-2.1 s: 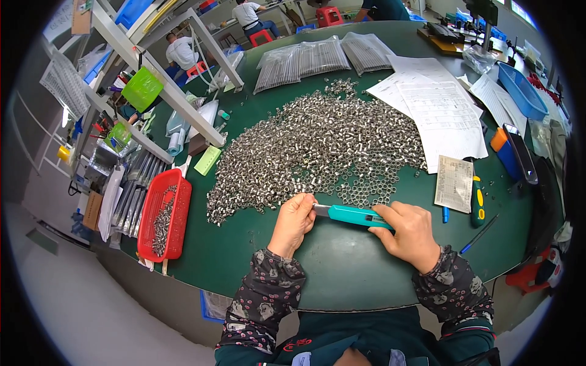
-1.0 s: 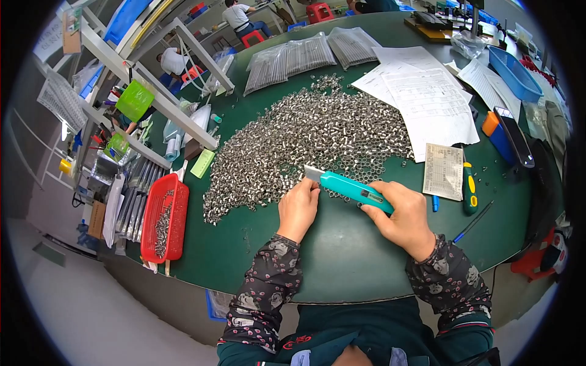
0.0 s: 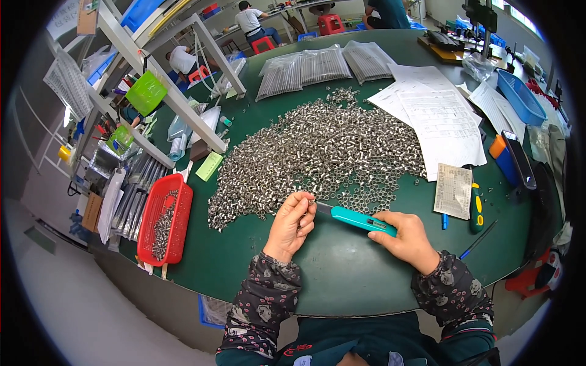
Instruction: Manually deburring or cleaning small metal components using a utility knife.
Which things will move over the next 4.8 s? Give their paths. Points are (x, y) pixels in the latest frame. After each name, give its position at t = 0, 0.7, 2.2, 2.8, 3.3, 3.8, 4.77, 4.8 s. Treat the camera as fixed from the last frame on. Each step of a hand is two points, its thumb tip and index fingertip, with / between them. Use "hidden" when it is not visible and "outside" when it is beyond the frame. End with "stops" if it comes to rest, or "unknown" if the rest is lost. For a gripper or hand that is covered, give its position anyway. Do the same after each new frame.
teal utility knife: (362, 221) (363, 222) (361, 222) (368, 210) (362, 220) stops
right hand: (372, 235)/(375, 220) (376, 235)/(380, 219) (373, 235)/(375, 221) (378, 227)/(384, 211) (373, 234)/(377, 217) stops

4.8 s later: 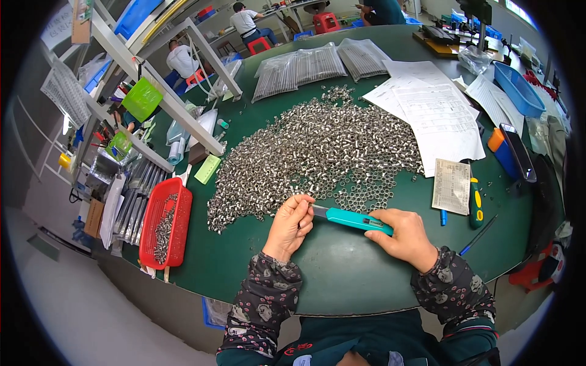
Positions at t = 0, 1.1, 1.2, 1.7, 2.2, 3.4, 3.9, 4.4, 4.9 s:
teal utility knife: (358, 221) (358, 220) (358, 220) (359, 223) (361, 220) (358, 222) (359, 218) (368, 203) (361, 221)
small metal rings: (309, 203) (310, 210) (310, 211) (312, 218) (316, 223) (311, 207) (310, 209) (312, 203) (267, 189)
left hand: (303, 201)/(310, 200) (307, 201)/(312, 209) (307, 201)/(312, 209) (308, 206)/(310, 217) (316, 212)/(313, 225) (306, 208)/(308, 201) (305, 207)/(311, 203) (304, 203)/(313, 202) (258, 192)/(261, 188)
right hand: (369, 234)/(372, 218) (372, 233)/(376, 214) (372, 233)/(376, 214) (375, 234)/(377, 217) (384, 227)/(384, 211) (369, 236)/(371, 223) (373, 230)/(378, 214) (383, 221)/(388, 205) (382, 232)/(380, 215)

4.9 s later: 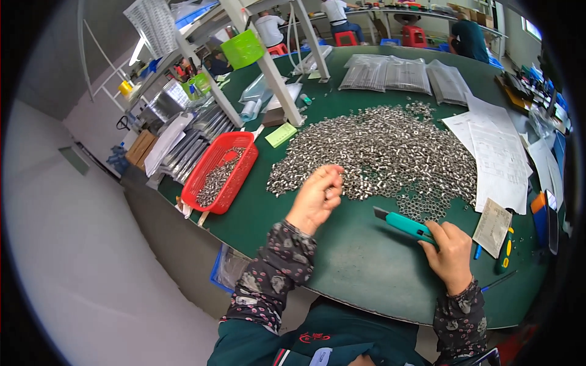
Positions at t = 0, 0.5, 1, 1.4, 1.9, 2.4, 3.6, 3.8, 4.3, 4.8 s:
teal utility knife: (411, 228) (422, 222) (453, 185) (446, 189) (435, 199) (414, 221) stops
left hand: (329, 171)/(332, 168) (209, 148)/(216, 149) (399, 233)/(403, 225) (418, 235)/(419, 232) (371, 193)/(374, 193) (364, 187)/(371, 188) (368, 192)/(374, 196) (372, 193)/(376, 194) (369, 192)/(375, 194) (367, 190)/(375, 191)
right hand: (424, 244)/(430, 227) (430, 239)/(437, 223) (450, 208)/(454, 203) (443, 210)/(449, 204) (435, 220)/(444, 208) (421, 236)/(425, 223) (419, 240)/(423, 226) (420, 239)/(425, 225) (417, 240)/(422, 228) (421, 238)/(426, 224)

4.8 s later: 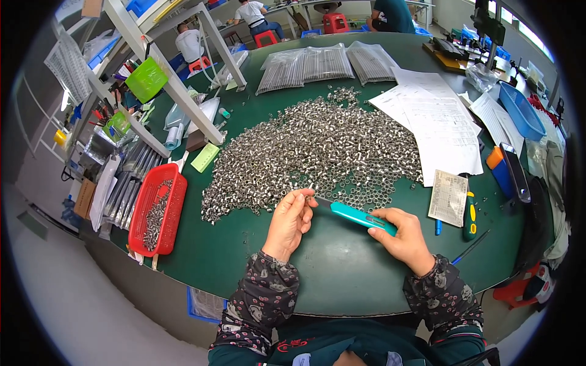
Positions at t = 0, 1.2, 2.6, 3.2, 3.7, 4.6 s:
teal utility knife: (361, 218) (359, 220) (358, 220) (359, 218) (360, 218) (377, 193)
small metal rings: (308, 196) (313, 207) (313, 201) (312, 204) (311, 199) hidden
left hand: (302, 195)/(311, 193) (308, 200)/(315, 204) (310, 200)/(314, 196) (308, 201)/(313, 200) (307, 198)/(311, 196) (325, 208)/(325, 208)
right hand: (372, 231)/(375, 215) (371, 234)/(374, 218) (371, 234)/(373, 216) (372, 230)/(375, 213) (370, 232)/(374, 215) (385, 212)/(392, 195)

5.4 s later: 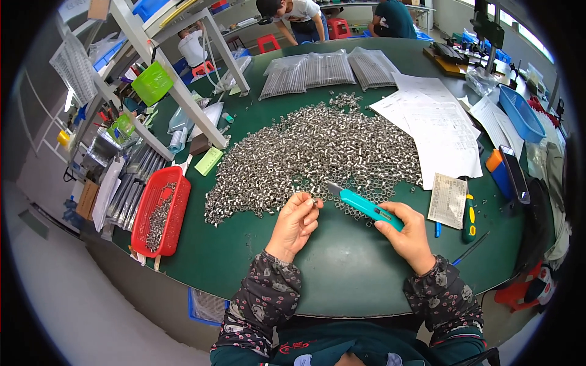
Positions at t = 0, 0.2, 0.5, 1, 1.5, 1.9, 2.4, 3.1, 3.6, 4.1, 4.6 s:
teal utility knife: (369, 209) (364, 215) (360, 220) (358, 223) (358, 222) (358, 222) (360, 221) (363, 217) (358, 222) (360, 220) (362, 214)
small metal rings: (315, 200) (312, 199) (314, 199) (312, 203) (313, 207) (312, 210) (314, 216) (314, 203) stops
left hand: (309, 201)/(310, 198) (307, 199)/(312, 197) (308, 198)/(314, 195) (307, 198)/(315, 202) (307, 198)/(315, 206) (307, 198)/(314, 210) (312, 203)/(314, 216) (306, 201)/(312, 200) stops
right hand: (377, 224)/(382, 208) (372, 230)/(376, 214) (369, 234)/(372, 218) (368, 235)/(370, 221) (371, 233)/(374, 218) (372, 233)/(375, 216) (377, 231)/(379, 213) (376, 230)/(379, 213) (369, 233)/(371, 220) (372, 231)/(374, 216) (379, 226)/(382, 208)

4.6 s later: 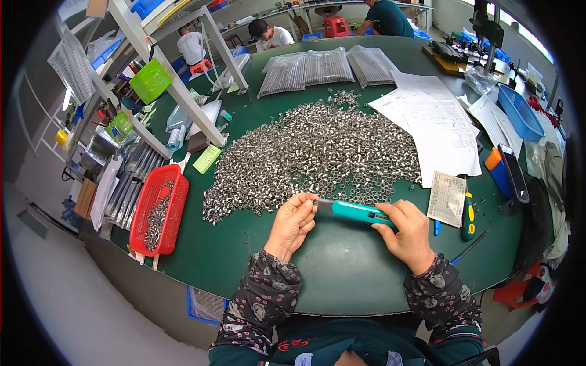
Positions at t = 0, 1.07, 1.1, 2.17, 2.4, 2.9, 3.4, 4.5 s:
teal utility knife: (362, 213) (359, 221) (359, 221) (367, 208) (362, 214) (359, 219) (356, 225) (356, 225)
right hand: (378, 225)/(382, 207) (370, 235)/(374, 218) (370, 235)/(373, 219) (376, 227)/(382, 210) (373, 231)/(378, 213) (370, 233)/(375, 217) (368, 237)/(369, 225) (366, 237)/(369, 227)

